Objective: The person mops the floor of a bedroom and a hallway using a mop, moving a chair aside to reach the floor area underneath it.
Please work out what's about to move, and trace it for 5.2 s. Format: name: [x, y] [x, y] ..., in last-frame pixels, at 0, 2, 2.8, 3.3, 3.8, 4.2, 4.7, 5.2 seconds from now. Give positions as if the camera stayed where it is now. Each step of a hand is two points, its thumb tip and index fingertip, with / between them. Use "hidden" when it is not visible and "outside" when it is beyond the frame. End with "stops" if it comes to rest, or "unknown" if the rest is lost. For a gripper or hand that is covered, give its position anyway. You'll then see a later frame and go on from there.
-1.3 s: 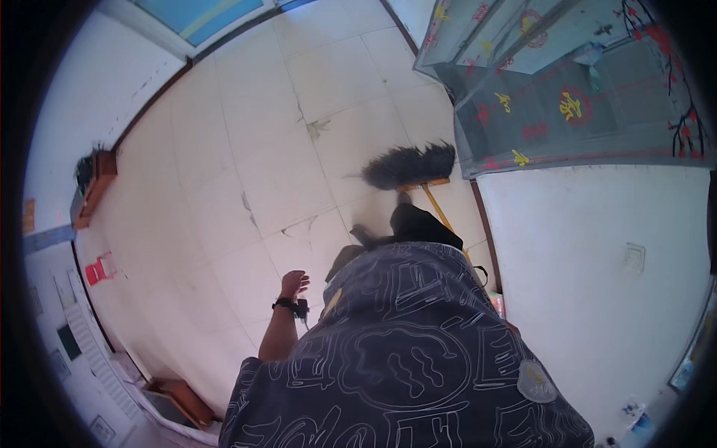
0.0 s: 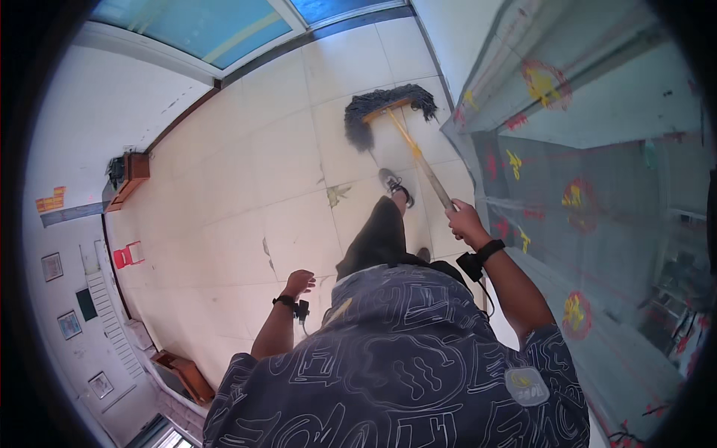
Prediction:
gray string mop with yellow handle: [391, 113] [230, 60] [215, 115] [203, 171] [215, 209] [244, 203] [232, 205] [226, 288]
left hand: [311, 272]/[313, 273] [307, 101]/[314, 102] [306, 69]/[310, 69] [319, 65]/[323, 65] [322, 131]/[325, 131] [315, 110]/[321, 109] [297, 134]/[304, 134] [308, 140]/[318, 141]
right hand: [450, 211]/[449, 206] outside [186, 41]/[186, 49] [191, 87]/[190, 88] [171, 117]/[174, 117] [194, 62]/[197, 68] [193, 85]/[195, 90] [223, 223]/[223, 222]

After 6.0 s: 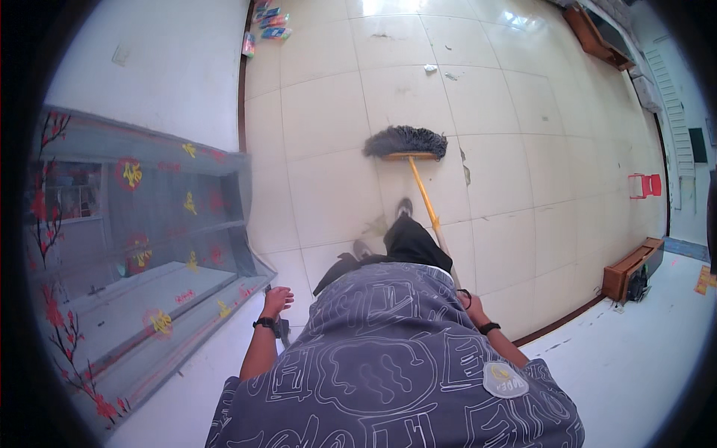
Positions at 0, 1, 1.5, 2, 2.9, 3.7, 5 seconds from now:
gray string mop with yellow handle: [411, 160] outside outside outside outside outside outside
left hand: [286, 290]/[289, 289] [268, 103]/[271, 108] [262, 21]/[263, 24] outside outside outside outside
right hand: [457, 293]/[459, 302] outside [402, 4]/[404, 5] outside outside outside outside

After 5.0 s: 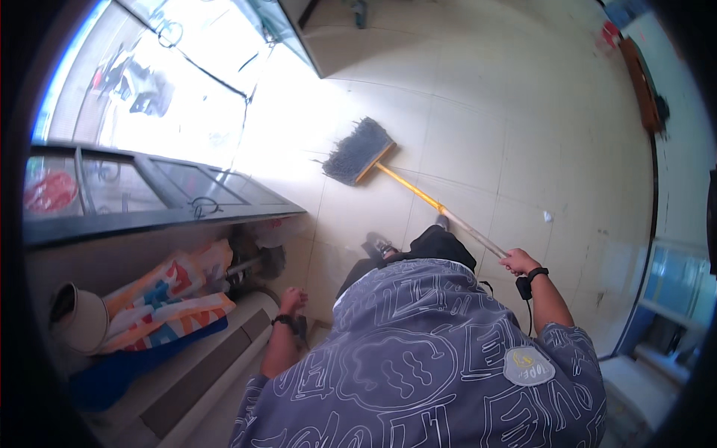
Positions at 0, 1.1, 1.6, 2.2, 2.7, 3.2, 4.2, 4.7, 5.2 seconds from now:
gray string mop with yellow handle: [380, 166] [510, 294] [556, 298] [621, 279] [650, 240] [668, 215] [673, 175] [673, 157] [674, 142]
crumpled white paper: [548, 216] [548, 216] [548, 216] [632, 265] [656, 230] [672, 206] [673, 162] [671, 149] [673, 139]
left hand: [302, 292]/[304, 291] [432, 193]/[428, 198] [488, 197]/[483, 196] [528, 218]/[522, 218] [581, 200]/[575, 201] [622, 176]/[618, 176] [658, 172]/[655, 174] [661, 172]/[659, 173] [680, 206]/[678, 208]
right hand: [501, 261]/[506, 263] [408, 416]/[402, 417] [470, 379]/[465, 380] [587, 324]/[586, 324] [630, 278]/[630, 279] [655, 248]/[655, 250] [682, 239]/[680, 240] [693, 207]/[691, 207] [690, 151]/[688, 149]

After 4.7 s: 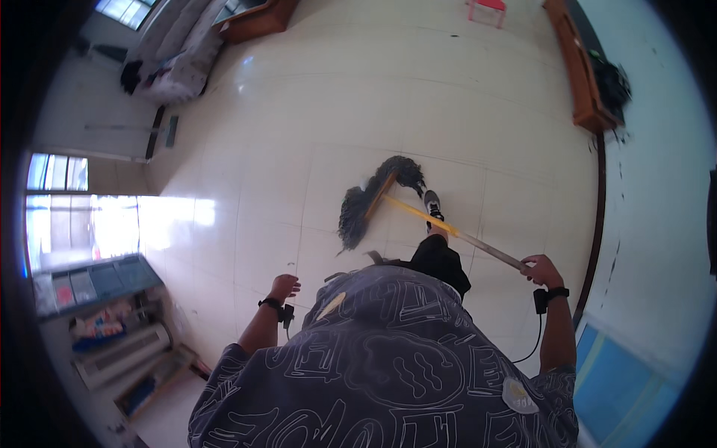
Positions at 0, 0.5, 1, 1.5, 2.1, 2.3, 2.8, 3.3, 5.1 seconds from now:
gray string mop with yellow handle: [385, 197] [370, 163] [410, 148] [422, 159] [421, 159] [418, 151] [434, 134] [446, 141] [258, 243]
crumpled white paper: [362, 188] [346, 194] [363, 188] [361, 189] [362, 190] [359, 189] [364, 180] [365, 181] [270, 201]
left hand: [297, 278]/[299, 279] [354, 332]/[358, 330] [524, 285]/[522, 284] [516, 271]/[514, 269] [540, 242]/[538, 241] [532, 244]/[529, 242] [549, 223]/[547, 223] [581, 220]/[579, 220] [431, 361]/[433, 357]
right hand: [524, 271]/[523, 265] [504, 109]/[499, 109] [482, 73]/[476, 74] [484, 78]/[481, 80] [482, 79]/[479, 82] [483, 82]/[481, 84] [482, 98]/[483, 96] [518, 98]/[507, 100] [326, 263]/[325, 263]

